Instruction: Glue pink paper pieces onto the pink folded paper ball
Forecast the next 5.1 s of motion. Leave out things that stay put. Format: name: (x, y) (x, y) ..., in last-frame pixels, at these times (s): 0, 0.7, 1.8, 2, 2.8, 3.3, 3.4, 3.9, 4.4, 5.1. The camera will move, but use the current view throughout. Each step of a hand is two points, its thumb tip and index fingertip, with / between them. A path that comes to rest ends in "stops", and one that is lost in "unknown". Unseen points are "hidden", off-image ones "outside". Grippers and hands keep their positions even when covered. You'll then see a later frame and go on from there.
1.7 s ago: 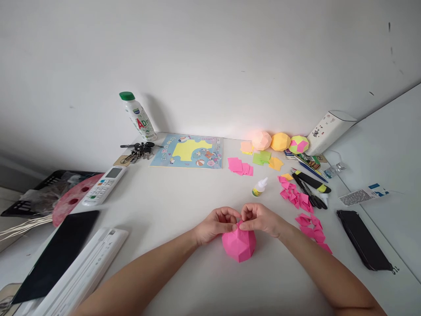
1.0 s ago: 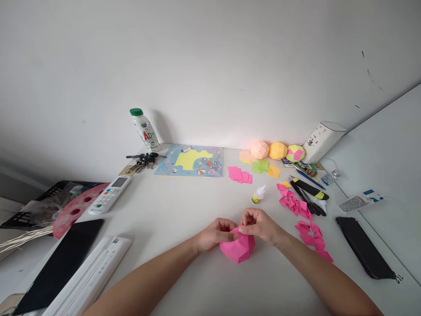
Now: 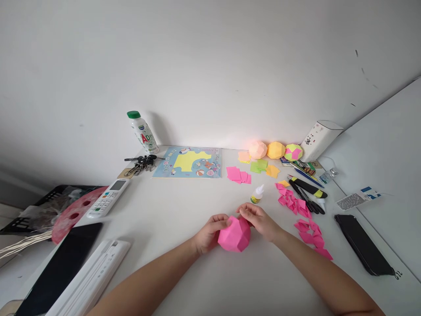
pink folded paper ball: (234, 234) (233, 225) (232, 223) (234, 220) (231, 213) (244, 219) (241, 230) (237, 224) (235, 225) (244, 243)
left hand: (231, 221)/(226, 228) (225, 210)/(237, 218) (219, 203)/(238, 212) (226, 210)/(239, 214) (223, 211)/(234, 216) (222, 219)/(236, 206) (228, 220)/(235, 206) (228, 221)/(232, 208) (227, 220)/(231, 207) (236, 236)/(235, 238)
right hand: (240, 209)/(238, 215) (246, 212)/(244, 214) (244, 207)/(245, 211) (244, 204)/(246, 211) (244, 215)/(239, 209) (248, 208)/(241, 203) (244, 215)/(237, 209) (246, 211)/(236, 211) (247, 227)/(244, 218) (240, 229)/(240, 229)

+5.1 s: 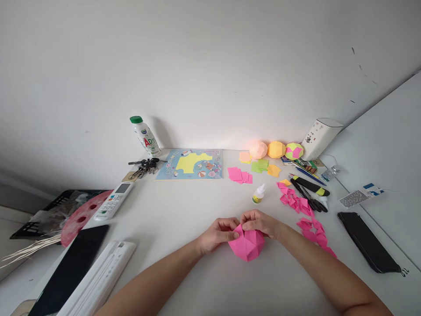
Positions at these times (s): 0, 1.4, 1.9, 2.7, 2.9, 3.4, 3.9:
small glue bottle with yellow label: (259, 194) (254, 197) (260, 210) (254, 213) stops
left hand: (238, 235)/(237, 237) (236, 225)/(238, 228) stops
right hand: (242, 228)/(243, 228) (252, 207)/(251, 188) (254, 214)/(261, 206) (248, 214)/(253, 208) (249, 214)/(253, 208) (248, 217)/(252, 210) (248, 219)/(251, 212)

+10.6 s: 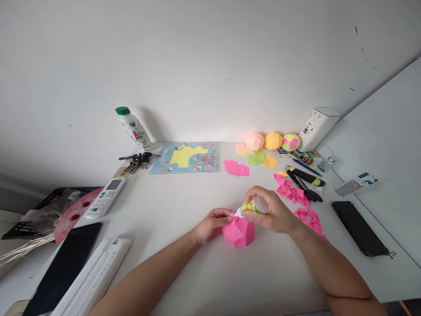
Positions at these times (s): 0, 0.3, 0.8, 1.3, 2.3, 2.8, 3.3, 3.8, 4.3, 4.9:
small glue bottle with yellow label: (252, 207) (252, 208) (249, 213) (258, 169) (256, 183) (253, 184) stops
left hand: (233, 218)/(235, 220) (233, 218)/(236, 221) (233, 218)/(235, 219) (231, 219)/(231, 224) (231, 222)/(232, 224) (232, 222)/(234, 223) (232, 223)/(235, 223) (232, 223)/(235, 224) (234, 226)/(233, 229) (234, 229)/(235, 229)
right hand: (244, 213)/(249, 207) (243, 215)/(247, 209) (243, 219)/(246, 214) (264, 176)/(259, 172) (249, 188)/(256, 179) (244, 224)/(233, 219) (245, 220)/(236, 222) (246, 220)/(239, 224) (239, 219)/(238, 221) (237, 215)/(237, 218)

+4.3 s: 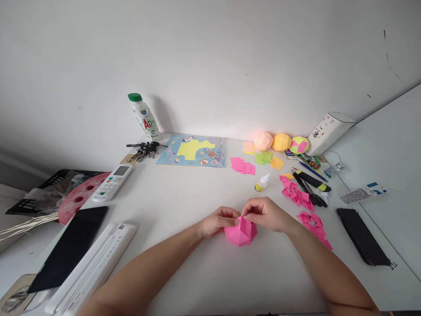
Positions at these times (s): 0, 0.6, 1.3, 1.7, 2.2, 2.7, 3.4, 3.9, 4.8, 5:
pink folded paper ball: (241, 231) (244, 227) (245, 226) (245, 226) (244, 225) (244, 227) (242, 222) (243, 227) (245, 228) (243, 222)
left hand: (239, 223)/(238, 226) (240, 226)/(240, 226) (241, 224)/(243, 223) (241, 225)/(242, 226) (240, 226)/(238, 227) (240, 227)/(238, 228) (237, 223)/(236, 222) (239, 226)/(236, 225) (238, 226)/(235, 226) (233, 204)/(241, 210)
right hand: (245, 217)/(244, 219) (243, 212)/(243, 215) (239, 213)/(239, 213) (241, 212)/(239, 208) (240, 220)/(248, 222) (239, 222)/(246, 224) (240, 221)/(247, 220) (240, 215)/(253, 220) (238, 217)/(251, 221) (240, 207)/(253, 215)

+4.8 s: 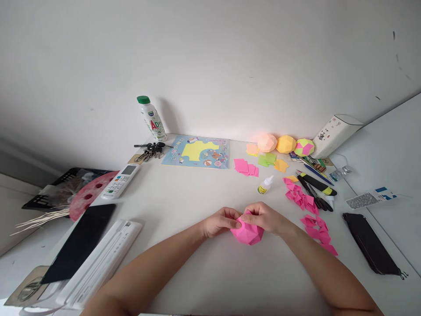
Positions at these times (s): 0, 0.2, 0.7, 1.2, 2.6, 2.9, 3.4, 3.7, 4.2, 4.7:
pink folded paper ball: (247, 230) (246, 223) (244, 210) (245, 212) (237, 205) (233, 208) (237, 210) (240, 210) stops
left hand: (240, 227)/(238, 227) (236, 205)/(244, 211) (236, 210)/(247, 204) (237, 211)/(248, 205) (220, 195)/(249, 204) (220, 195)/(246, 200) (221, 196)/(248, 209) (224, 201)/(248, 210) (225, 200)/(246, 214) (228, 200)/(247, 210)
right hand: (240, 218)/(253, 223) (243, 208)/(256, 217) (247, 206)/(249, 208) (245, 215)/(249, 213) (247, 214)/(242, 221) (240, 219)/(240, 223) (248, 208)/(248, 223) (249, 210)/(244, 222) (251, 201)/(248, 218) (250, 218)/(244, 216)

